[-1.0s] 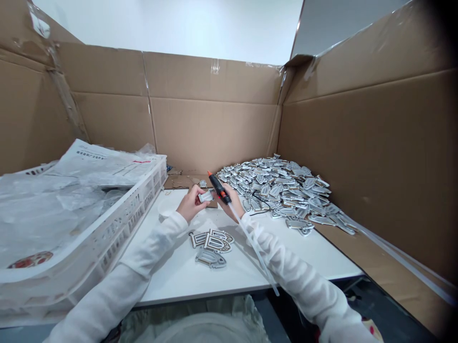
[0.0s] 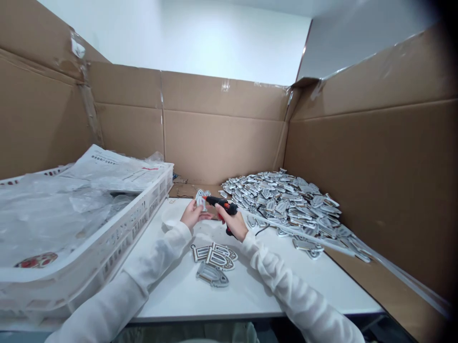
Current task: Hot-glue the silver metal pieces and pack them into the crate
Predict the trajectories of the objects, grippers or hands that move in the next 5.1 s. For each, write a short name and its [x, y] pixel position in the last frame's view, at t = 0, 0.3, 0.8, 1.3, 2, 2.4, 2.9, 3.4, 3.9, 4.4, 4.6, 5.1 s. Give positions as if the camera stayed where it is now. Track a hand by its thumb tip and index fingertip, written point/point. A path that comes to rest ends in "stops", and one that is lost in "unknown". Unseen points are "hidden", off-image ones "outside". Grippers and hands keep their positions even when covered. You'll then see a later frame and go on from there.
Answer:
black and orange hot glue gun: [223, 205] [222, 205] [222, 206] [223, 205] [224, 205] [224, 205] [224, 204] [235, 196] [223, 205] stops
right hand: [219, 204]/[218, 210] [217, 205]/[217, 211] [218, 205]/[215, 208] [219, 204]/[219, 214] [219, 204]/[221, 216] [219, 204]/[222, 219] [220, 203]/[223, 218] [231, 196]/[227, 207] [221, 204]/[221, 216] [219, 204]/[221, 219] stops

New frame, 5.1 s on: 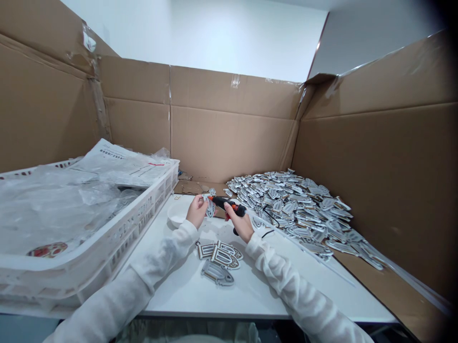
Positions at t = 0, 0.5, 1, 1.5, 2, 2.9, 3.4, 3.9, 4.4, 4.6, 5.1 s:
black and orange hot glue gun: [229, 205] [229, 205] [229, 205] [229, 205] [242, 198] [284, 194] [306, 192] [275, 192] [235, 193] [236, 197] [242, 195]
silver arch-shaped metal piece: [232, 250] [232, 250] [232, 250] [232, 250] [232, 250] [232, 250] [232, 250] [222, 237] [215, 211] [214, 212] [221, 209]
left hand: [211, 200]/[208, 197] [211, 200]/[208, 198] [210, 201]/[207, 198] [208, 201]/[207, 198] [210, 203]/[206, 201] [231, 232]/[227, 229] [227, 247]/[225, 239] [224, 228]/[226, 222] [215, 205]/[211, 201] [217, 207]/[215, 205] [188, 216]/[189, 215]
right hand: [226, 203]/[228, 220] [226, 203]/[229, 220] [225, 203]/[229, 220] [225, 203]/[227, 217] [231, 203]/[234, 204] unknown

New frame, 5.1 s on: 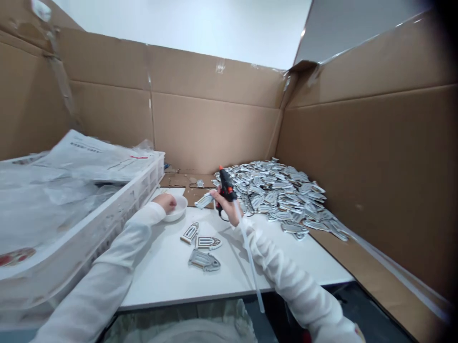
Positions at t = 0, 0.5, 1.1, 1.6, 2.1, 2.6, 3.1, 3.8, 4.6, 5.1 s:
black and orange hot glue gun: [227, 185] [227, 184] [226, 186] [224, 186] [225, 187] [225, 185] [213, 195] stops
silver arch-shaped metal piece: [205, 200] [206, 198] [210, 201] [209, 203] [209, 204] [202, 195] [192, 194] stops
left hand: [175, 209]/[176, 209] [177, 199]/[179, 200] [207, 205]/[203, 209] [205, 206]/[203, 205] [207, 206]/[204, 202] [205, 197]/[202, 202] [200, 195]/[194, 199] stops
right hand: [213, 192]/[217, 195] [213, 191]/[217, 193] [214, 192]/[217, 195] [212, 193]/[217, 196] [212, 193]/[216, 196] [217, 188]/[215, 196] [210, 193]/[211, 208] stops

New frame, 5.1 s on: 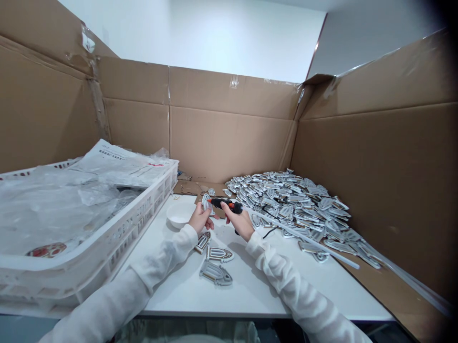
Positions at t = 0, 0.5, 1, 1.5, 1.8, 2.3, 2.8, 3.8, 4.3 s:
black and orange hot glue gun: [227, 205] [239, 197] [233, 202] [230, 204] [226, 206] [227, 205] [227, 206] [226, 205] [249, 195]
left hand: [213, 205]/[208, 207] [210, 202]/[206, 204] [206, 199]/[205, 199] [205, 198]/[202, 200] [208, 198]/[205, 200] [209, 199]/[205, 201] [209, 199]/[206, 200] [208, 201]/[205, 201] [215, 205]/[214, 202]
right hand: [223, 203]/[227, 219] [236, 195]/[233, 209] [230, 200]/[228, 210] [226, 203]/[225, 214] [222, 206]/[224, 217] [223, 205]/[224, 215] [223, 205]/[227, 218] [222, 205]/[227, 217] [236, 198]/[234, 201]

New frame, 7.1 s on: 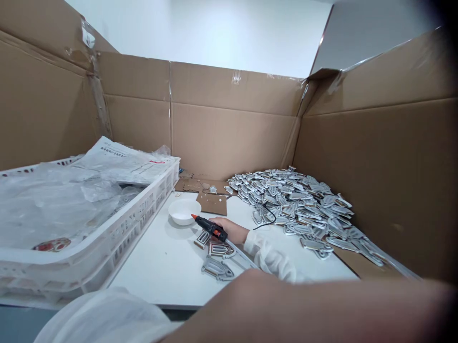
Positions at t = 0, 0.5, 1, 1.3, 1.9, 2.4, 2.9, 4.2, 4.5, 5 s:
black and orange hot glue gun: [210, 228] [244, 191] [239, 197] [238, 198] [236, 198] [232, 200] stops
silver arch-shaped metal piece: [203, 239] [228, 193] [223, 201] [222, 202] [219, 205] [217, 207] [216, 207] [211, 194] stops
right hand: [210, 238]/[215, 232] [233, 198]/[232, 195] [229, 199]/[228, 200] [227, 202]/[229, 201] [226, 204]/[227, 203] [223, 205]/[222, 204] [224, 203]/[222, 203] [228, 199]/[228, 212] stops

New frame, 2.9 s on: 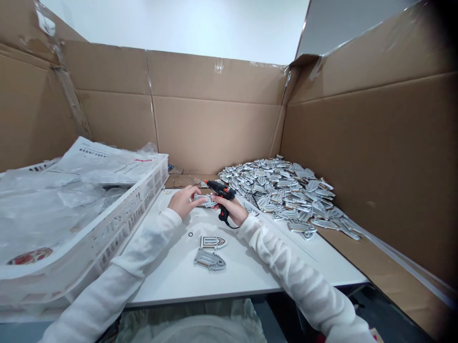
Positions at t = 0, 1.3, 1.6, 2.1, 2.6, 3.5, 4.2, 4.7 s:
silver arch-shaped metal piece: [205, 201] [200, 189] [200, 189] [200, 190] [194, 192] [198, 195] stops
left hand: [208, 199]/[201, 197] [204, 194]/[205, 192] [203, 194]/[204, 192] [203, 193]/[204, 193] [195, 186]/[193, 189] [200, 188]/[198, 189] stops
right hand: [212, 197]/[211, 197] [216, 192]/[217, 205] [216, 192]/[218, 206] [215, 192]/[219, 207] [226, 186]/[224, 197] [212, 197]/[216, 205] stops

